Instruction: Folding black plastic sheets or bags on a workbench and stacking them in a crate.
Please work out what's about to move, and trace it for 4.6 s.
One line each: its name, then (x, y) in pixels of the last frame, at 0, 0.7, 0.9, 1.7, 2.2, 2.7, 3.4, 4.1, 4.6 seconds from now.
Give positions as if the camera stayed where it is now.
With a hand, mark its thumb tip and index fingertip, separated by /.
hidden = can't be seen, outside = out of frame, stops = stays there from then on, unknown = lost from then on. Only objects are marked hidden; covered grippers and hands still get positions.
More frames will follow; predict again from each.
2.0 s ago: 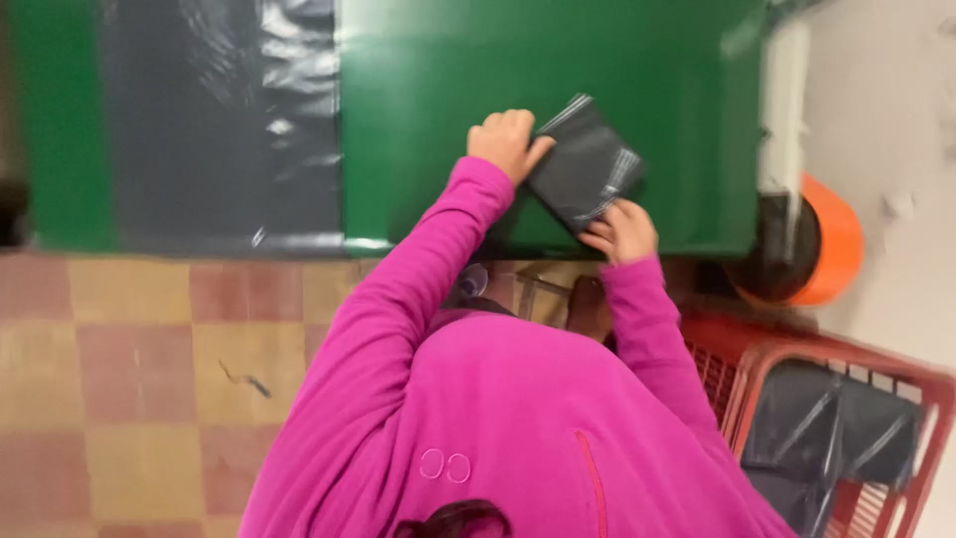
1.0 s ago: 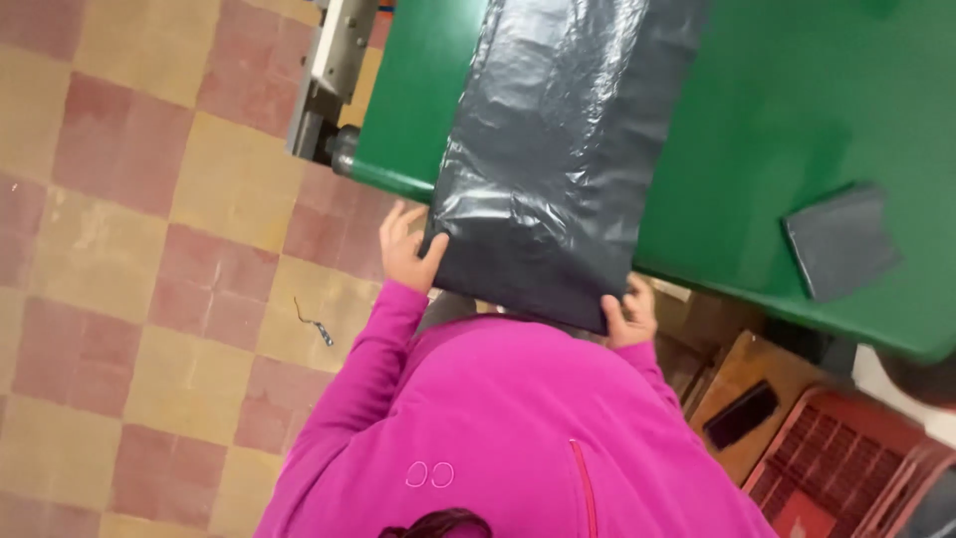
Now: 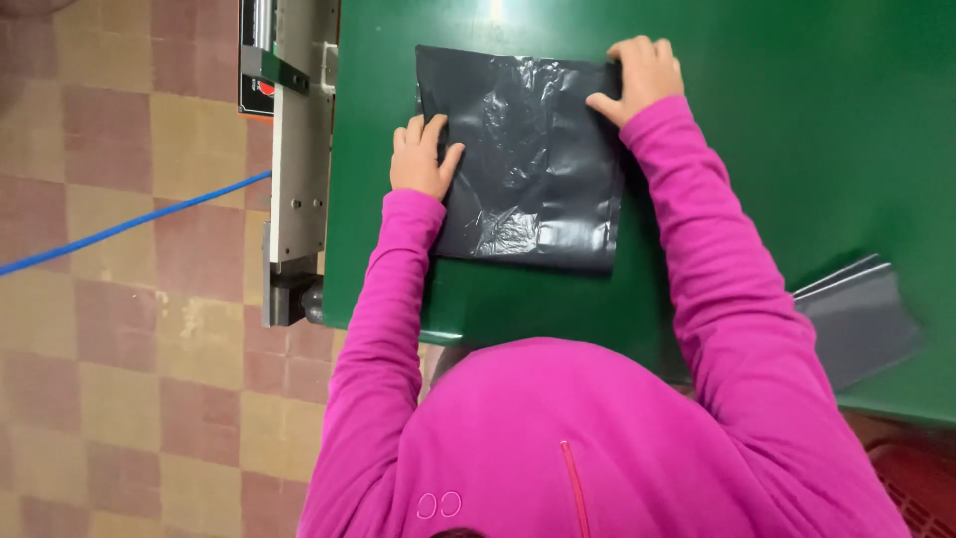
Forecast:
black plastic bag: (859, 321) (859, 321) (859, 321) (859, 321) (859, 321) (834, 340) (804, 363) hidden hidden
black plastic bag: (520, 157) (510, 230) (510, 263) (599, 266) (670, 324) (897, 370) (862, 388) outside hidden
left hand: (459, 145)/(442, 115) (372, 149)/(431, 155) (425, 235)/(396, 192) (550, 232)/(540, 233) (626, 273)/(623, 259) (823, 279)/(801, 262) (790, 320)/(795, 306) (888, 467)/(915, 467) (738, 426)/(748, 400)
right hand: (595, 88)/(616, 47) (575, 259)/(568, 259) (576, 275)/(568, 272) (600, 276)/(592, 261) (639, 292)/(647, 283) (879, 328)/(922, 337) (838, 348)/(937, 344) outside outside

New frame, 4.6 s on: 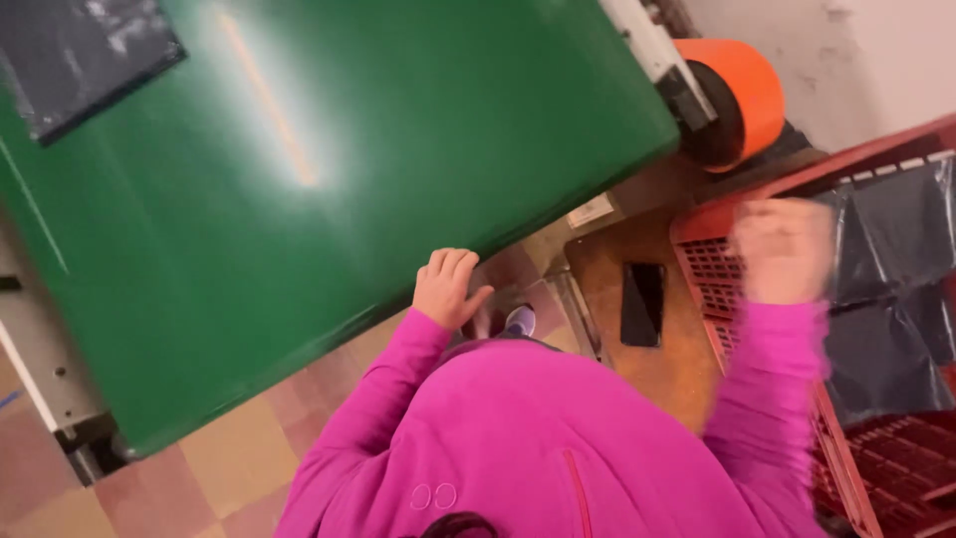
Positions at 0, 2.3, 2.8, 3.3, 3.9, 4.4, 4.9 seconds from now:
black plastic bag: hidden (423, 76) (444, 103) (455, 84) (469, 124) (488, 108) (450, 106)
left hand: (487, 290)/(474, 255) (437, 119)/(431, 76) (315, 69)/(377, 76) (419, 95)/(403, 45) (416, 175)/(410, 128) (428, 82)/(439, 110) (365, 95)/(341, 92)

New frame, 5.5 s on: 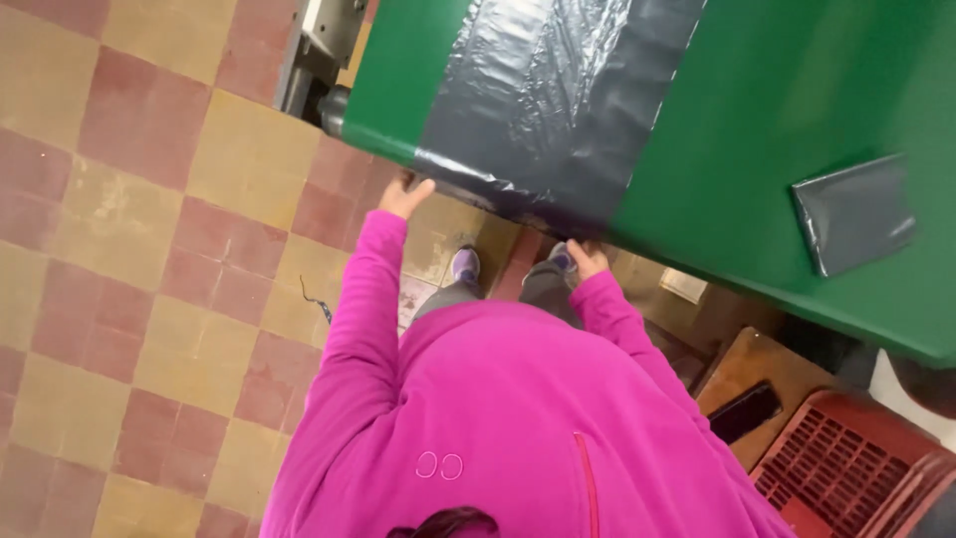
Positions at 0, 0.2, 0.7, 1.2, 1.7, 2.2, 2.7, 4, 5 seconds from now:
black plastic bag: (854, 214) (854, 214) (854, 214) (854, 214) (854, 214) (854, 214) (854, 214) hidden (839, 339)
black plastic bag: (553, 105) (564, 103) outside outside outside (519, 58) (551, 76) (798, 183) (776, 274)
left hand: (431, 188)/(410, 168) (442, 188)/(438, 182) outside outside outside outside (482, 132)/(484, 129) (795, 145)/(778, 134) (794, 295)/(813, 288)
right hand: (573, 250)/(575, 239) (589, 255)/(595, 243) (728, 27)/(686, 21) outside outside (566, 124)/(565, 116) (492, 153)/(485, 123) (823, 202)/(853, 208) (792, 298)/(876, 288)

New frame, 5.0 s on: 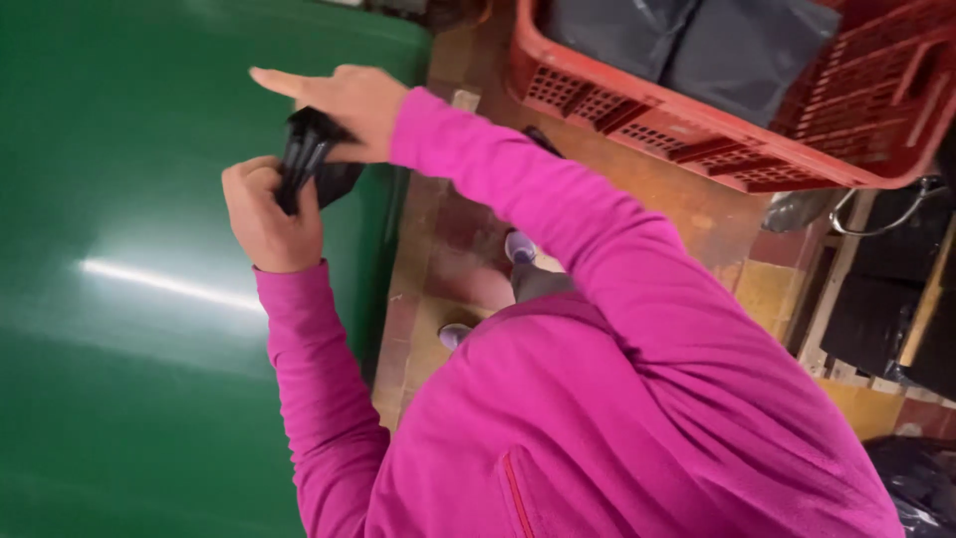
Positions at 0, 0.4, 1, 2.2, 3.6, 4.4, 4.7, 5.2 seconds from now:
black plastic bag: (309, 157) (503, 22) outside hidden hidden hidden hidden hidden
black plastic bag: hidden hidden hidden (187, 231) (191, 144) (216, 121) (242, 105) (245, 103)
left hand: (308, 173)/(279, 176) (423, 206)/(396, 195) (419, 254)/(367, 254) (195, 309)/(181, 308) (169, 164)/(178, 129) (228, 136)/(166, 131) (265, 107)/(204, 89) (306, 188)/(301, 187)

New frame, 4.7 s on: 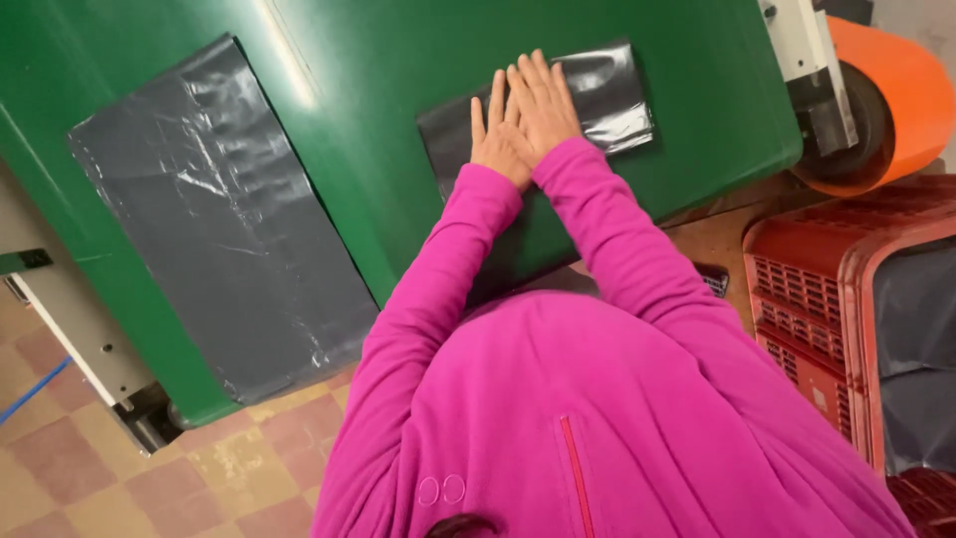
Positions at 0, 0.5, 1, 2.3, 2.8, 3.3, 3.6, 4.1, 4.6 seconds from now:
black plastic bag: (538, 120) (551, 129) (520, 132) (414, 234) stops
black plastic bag: (224, 221) (224, 221) (224, 221) (292, 243) (234, 195) (239, 206) (233, 209) (236, 240) (219, 260)
left hand: (545, 135)/(528, 81) (502, 214)/(496, 207) (473, 131)/(463, 139) (229, 402)/(231, 395) (28, 288)/(67, 278) (92, 232)/(58, 216) (146, 246)/(124, 231) (43, 280)/(117, 249) (151, 345)/(134, 340)
right hand: (504, 131)/(515, 73) (532, 221)/(516, 174) (562, 136)/(546, 129) (368, 352)/(373, 336) (248, 171)/(238, 183) (188, 146)/(183, 115) (212, 147)/(205, 119) (235, 281)/(215, 285) (224, 321)/(194, 312)

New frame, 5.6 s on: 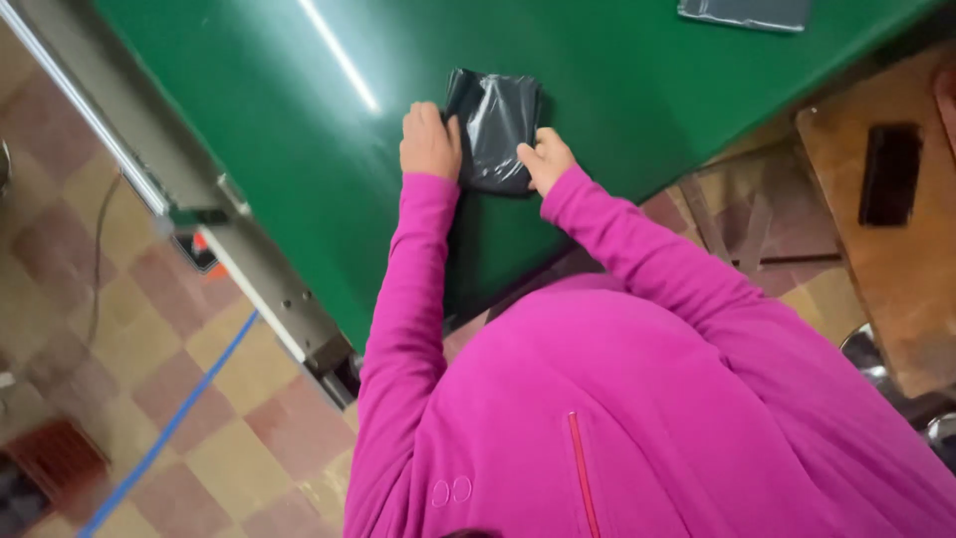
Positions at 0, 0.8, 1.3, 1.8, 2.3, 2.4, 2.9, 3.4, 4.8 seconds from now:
black plastic bag: (744, 13) (719, 19) (707, 21) hidden hidden hidden hidden hidden hidden
black plastic bag: (494, 131) outside (630, 35) outside outside outside outside stops
black plastic bag: hidden hidden hidden hidden (620, 155) (620, 155) (620, 155) (620, 155) outside
left hand: (458, 123)/(438, 122) outside (639, 6)/outside outside outside outside outside (606, 233)/(580, 191) outside
right hand: (524, 147)/(524, 143) outside outside outside outside outside outside (693, 59)/(711, 12) outside

